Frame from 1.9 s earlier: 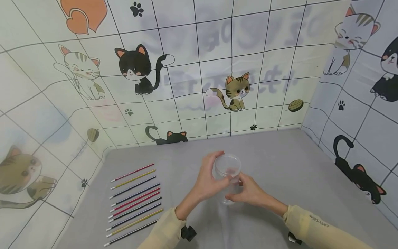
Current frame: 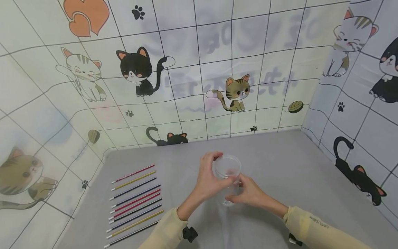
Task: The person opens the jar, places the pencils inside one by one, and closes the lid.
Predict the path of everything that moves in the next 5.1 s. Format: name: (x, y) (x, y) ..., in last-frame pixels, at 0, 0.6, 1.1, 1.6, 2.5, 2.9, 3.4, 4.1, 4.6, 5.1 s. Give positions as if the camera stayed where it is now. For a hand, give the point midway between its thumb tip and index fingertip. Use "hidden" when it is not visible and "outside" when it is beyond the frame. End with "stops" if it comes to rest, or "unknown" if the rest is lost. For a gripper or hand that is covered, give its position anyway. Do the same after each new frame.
clear round plastic lid: (228, 166) (226, 164) (212, 164) (197, 170) (201, 187) (203, 190) stops
left hand: (232, 166) (231, 162) (216, 161) (201, 168) (205, 185) (205, 189) (205, 192) (170, 206) (164, 215) (163, 218)

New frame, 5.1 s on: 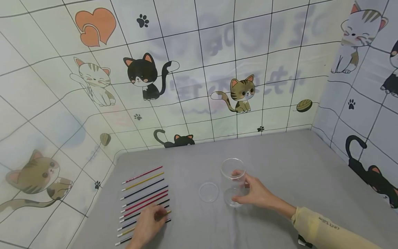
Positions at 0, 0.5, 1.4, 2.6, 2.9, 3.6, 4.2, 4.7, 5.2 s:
black pencil: (134, 237) (143, 233) (142, 235) (143, 231) (145, 214) (189, 175) (222, 140) (229, 147) (228, 165)
left hand: (169, 217) (168, 220) (164, 225) (167, 222) (169, 201) (200, 156) (224, 120) (232, 128) (232, 147)

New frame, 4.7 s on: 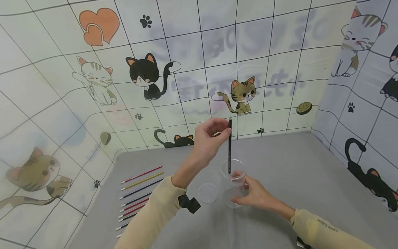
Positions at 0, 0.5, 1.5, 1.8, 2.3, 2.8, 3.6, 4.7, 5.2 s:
black pencil: (230, 147) (228, 165) (229, 175) (234, 182) stops
yellow pencil: (139, 225) (139, 225) (139, 225) (139, 225) (139, 225) (139, 225) (139, 225) (139, 225) (148, 223)
left hand: (233, 128) (232, 148) (230, 153) (227, 153) (211, 162) (203, 170) (182, 189) (164, 211) (161, 214)

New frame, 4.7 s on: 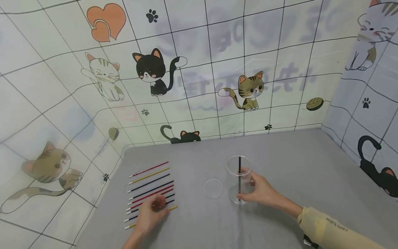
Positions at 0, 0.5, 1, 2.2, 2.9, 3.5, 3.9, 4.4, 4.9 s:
yellow pencil: (151, 217) (151, 218) (151, 215) (160, 188) (177, 172) (197, 157) (212, 150) (228, 140) (239, 141)
left hand: (170, 206) (167, 209) (168, 206) (174, 173) (188, 155) (204, 142) (217, 134) (232, 125) (244, 126)

